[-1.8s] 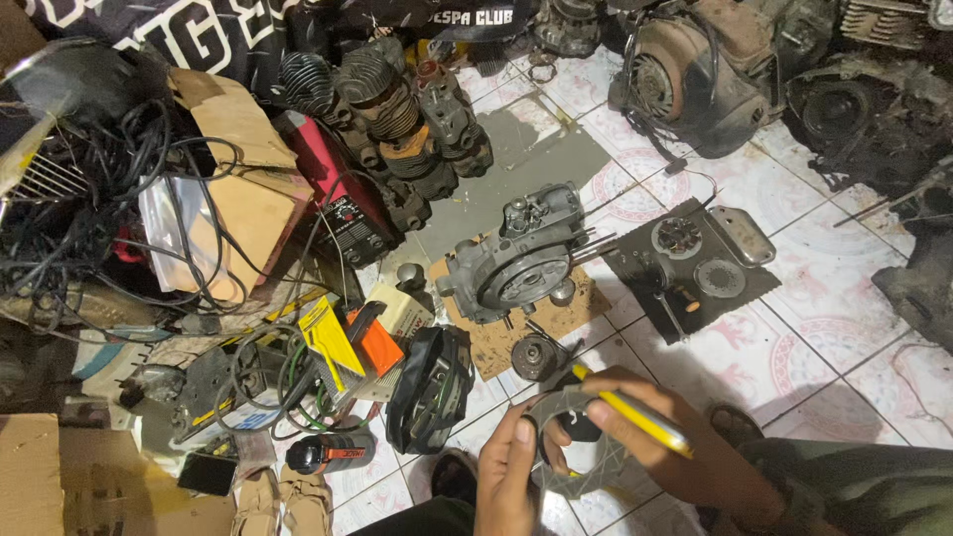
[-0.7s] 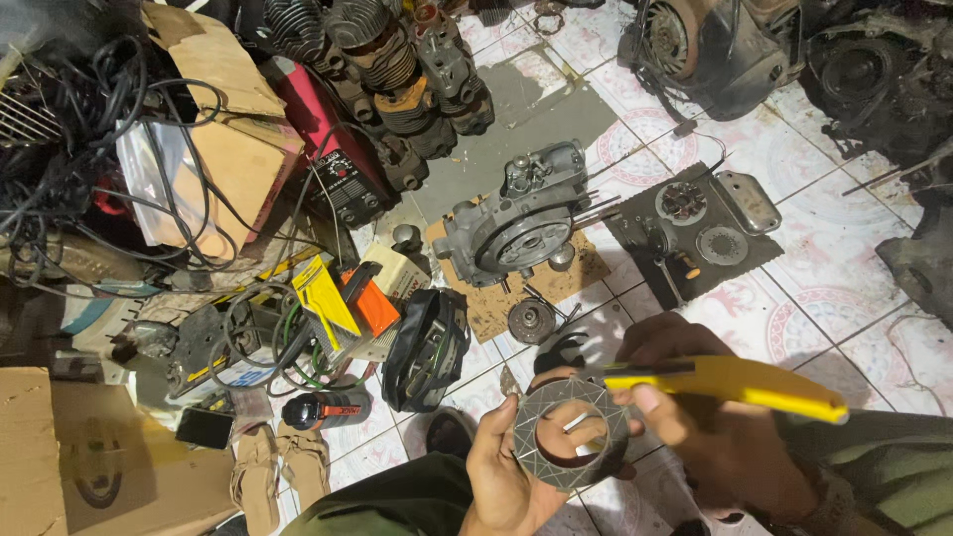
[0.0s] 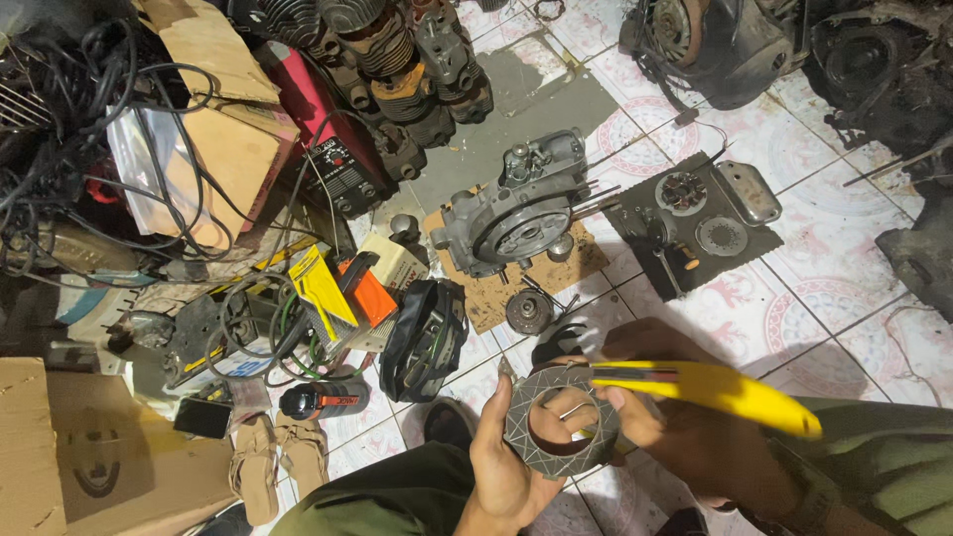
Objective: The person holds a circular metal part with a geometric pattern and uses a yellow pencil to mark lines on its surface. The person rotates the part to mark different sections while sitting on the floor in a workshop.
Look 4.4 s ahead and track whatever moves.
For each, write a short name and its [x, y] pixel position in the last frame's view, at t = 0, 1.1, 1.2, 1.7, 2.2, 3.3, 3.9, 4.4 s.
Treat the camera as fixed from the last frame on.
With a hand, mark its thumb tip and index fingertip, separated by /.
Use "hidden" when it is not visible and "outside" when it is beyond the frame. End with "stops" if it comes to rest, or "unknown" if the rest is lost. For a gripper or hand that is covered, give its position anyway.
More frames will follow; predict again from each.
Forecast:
yellow utility knife: [700, 389] [685, 417] [681, 422] [713, 452] [708, 455] [685, 470] [651, 500] [629, 496]
left hand: [504, 385]/[578, 368] [507, 391]/[587, 373] [499, 387]/[588, 370] [480, 392]/[573, 390] [505, 396]/[599, 366] [523, 401]/[586, 372] [514, 410]/[583, 383] [517, 398]/[593, 366]
right hand: [613, 399]/[611, 366] [604, 411]/[603, 381] [606, 414]/[602, 385] [612, 432]/[618, 406] [605, 435]/[605, 408] [598, 439]/[597, 417] [581, 483]/[594, 444] [561, 474]/[579, 455]

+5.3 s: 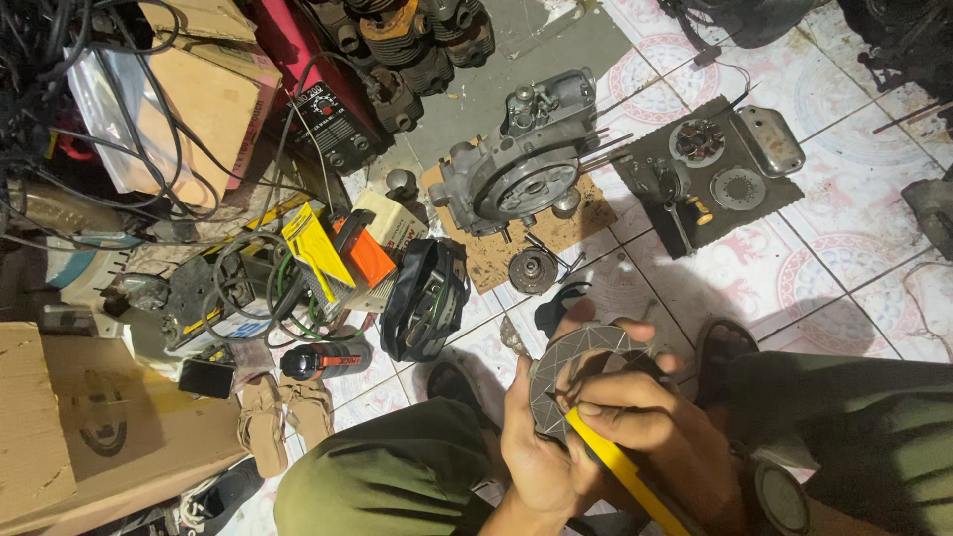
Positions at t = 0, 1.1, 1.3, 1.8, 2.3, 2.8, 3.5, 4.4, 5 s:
yellow utility knife: [628, 475] [627, 478] [625, 477] [620, 477] [607, 481] [609, 482] [608, 486] stops
left hand: [523, 369]/[601, 350] [522, 377]/[586, 349] [523, 378]/[582, 343] [527, 375]/[591, 331] [527, 381]/[586, 351] [524, 385]/[593, 335] stops
right hand: [603, 456]/[582, 429] [592, 429]/[559, 410] [600, 455]/[585, 430] [602, 460]/[591, 430] [605, 455]/[581, 422] [605, 469]/[590, 437] [586, 472]/[588, 455] [589, 464]/[582, 456] [586, 476]/[592, 454]

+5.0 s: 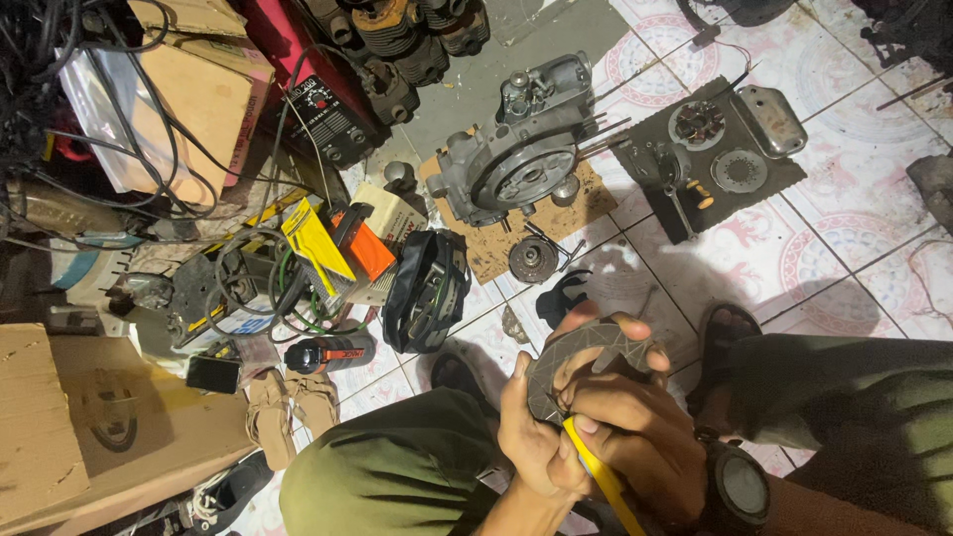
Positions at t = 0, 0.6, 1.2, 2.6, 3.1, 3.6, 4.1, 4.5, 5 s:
yellow utility knife: [603, 475] [609, 476] [613, 473] [620, 471] [655, 475] [630, 468] stops
left hand: [520, 371]/[589, 326] [518, 365]/[584, 322] [521, 359]/[594, 318] [523, 359]/[597, 320] [520, 359]/[615, 331] [519, 362]/[589, 339] [520, 360]/[603, 334] [521, 362]/[593, 334] [520, 356]/[614, 327]
right hand: [579, 459]/[585, 438] [581, 459]/[583, 433] [586, 422]/[566, 410] [586, 418]/[567, 412] [600, 420]/[556, 404] [591, 414]/[565, 396] [582, 446]/[571, 408] [576, 446]/[579, 403] [578, 444]/[569, 400]

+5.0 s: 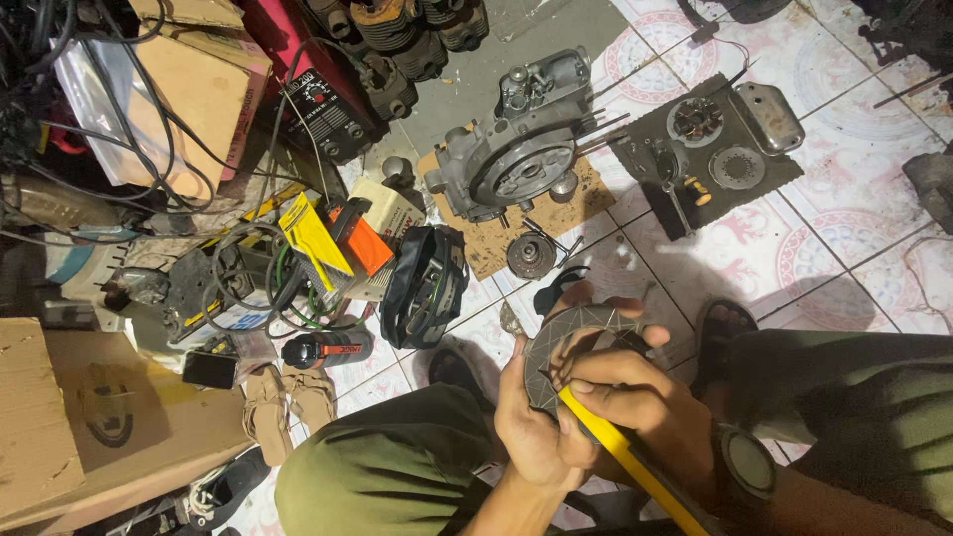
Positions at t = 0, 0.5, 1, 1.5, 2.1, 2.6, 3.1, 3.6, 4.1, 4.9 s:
ring-shaped clutch plate with geometric grooves: [582, 363] [581, 366] [582, 364] [587, 362] [600, 406] [574, 361] [510, 365] [509, 372] [503, 371] [508, 380]
yellow utility knife: [630, 460] [630, 462] [693, 446] [685, 445] [729, 375] [702, 309] [731, 388] [735, 428] [709, 437] [686, 446]
left hand: [519, 348]/[613, 320] [521, 351]/[603, 315] [523, 345]/[592, 314] [527, 346]/[591, 302] [543, 342]/[589, 321] [580, 384]/[557, 316] [441, 377]/[517, 333] [423, 366]/[546, 288] [415, 365]/[504, 347] [423, 368]/[524, 320]
right hand: [576, 436]/[568, 392] [577, 434]/[577, 391] [578, 412]/[583, 384] [587, 413]/[603, 388] [616, 320]/[629, 297] [597, 274]/[625, 265] [607, 357]/[583, 345] [609, 397]/[620, 370] [596, 401]/[612, 380] [597, 424]/[604, 390]

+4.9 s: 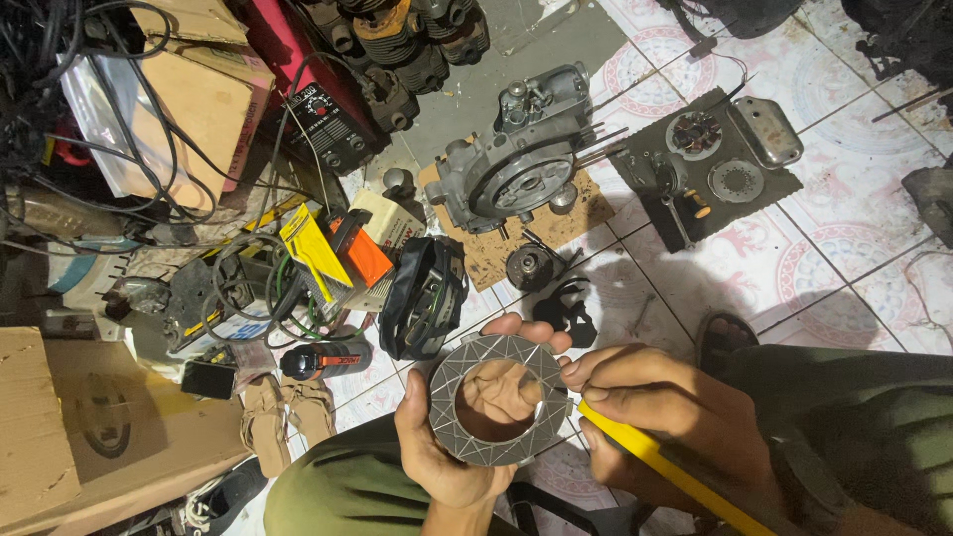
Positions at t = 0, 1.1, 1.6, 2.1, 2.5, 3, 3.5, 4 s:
ring-shaped clutch plate with geometric grooves: [499, 399] [496, 399] [496, 398] [498, 401] [496, 401] [497, 399] [481, 413] [469, 404]
yellow utility knife: [673, 472] [663, 472] [658, 473] [658, 478] [650, 480] [652, 484] [682, 490] [732, 485]
left hand: [415, 387]/[515, 339] [413, 389]/[510, 339] [415, 384]/[509, 334] [416, 389]/[507, 339] [413, 385]/[508, 337] [416, 384]/[503, 336] [386, 403]/[489, 371] [378, 397]/[480, 334]
right hand: [586, 447]/[592, 413] [578, 430]/[589, 408] [566, 425]/[578, 404] [570, 428]/[582, 404] [569, 436]/[592, 410] [570, 439]/[595, 420] [605, 502]/[619, 453] [623, 465]/[636, 441]

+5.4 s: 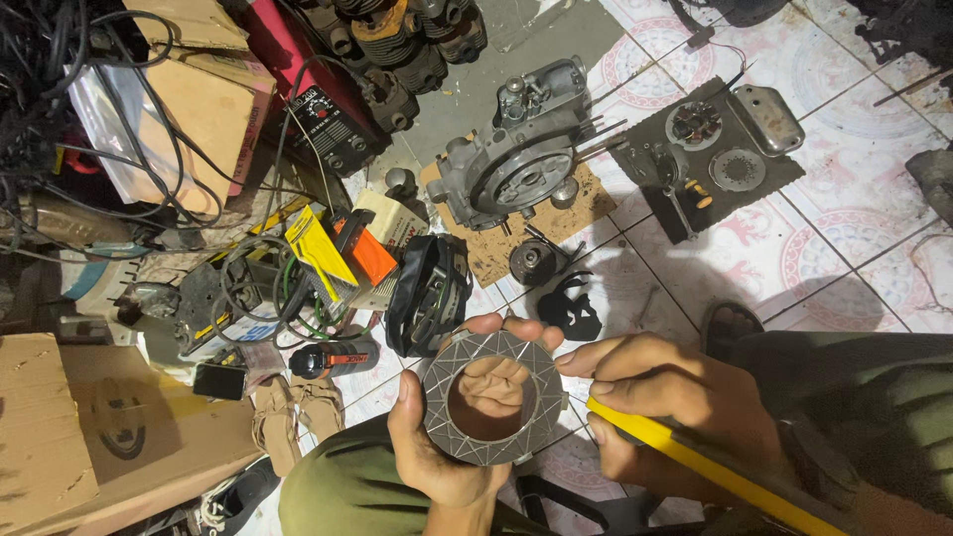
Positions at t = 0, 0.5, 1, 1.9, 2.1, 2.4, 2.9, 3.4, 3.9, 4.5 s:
yellow utility knife: [710, 467] [708, 468] [695, 466] [686, 470] [687, 470] [685, 469] [690, 469] [696, 473] [703, 475] [725, 485]
left hand: [407, 389]/[495, 337] [407, 393]/[497, 338] [416, 399]/[505, 338] [418, 393]/[503, 337] [420, 391]/[505, 335] [418, 392]/[503, 337] [425, 397]/[508, 340] [428, 402]/[508, 341] [429, 403]/[512, 344] [414, 411]/[500, 348]
right hand: [588, 436]/[606, 406] [592, 431]/[611, 409] [591, 444]/[599, 399] [577, 433]/[597, 400] [577, 437]/[598, 402] [578, 437]/[596, 403] [582, 425]/[597, 400] [583, 433]/[605, 406] [586, 437]/[610, 414] [604, 452]/[623, 430]

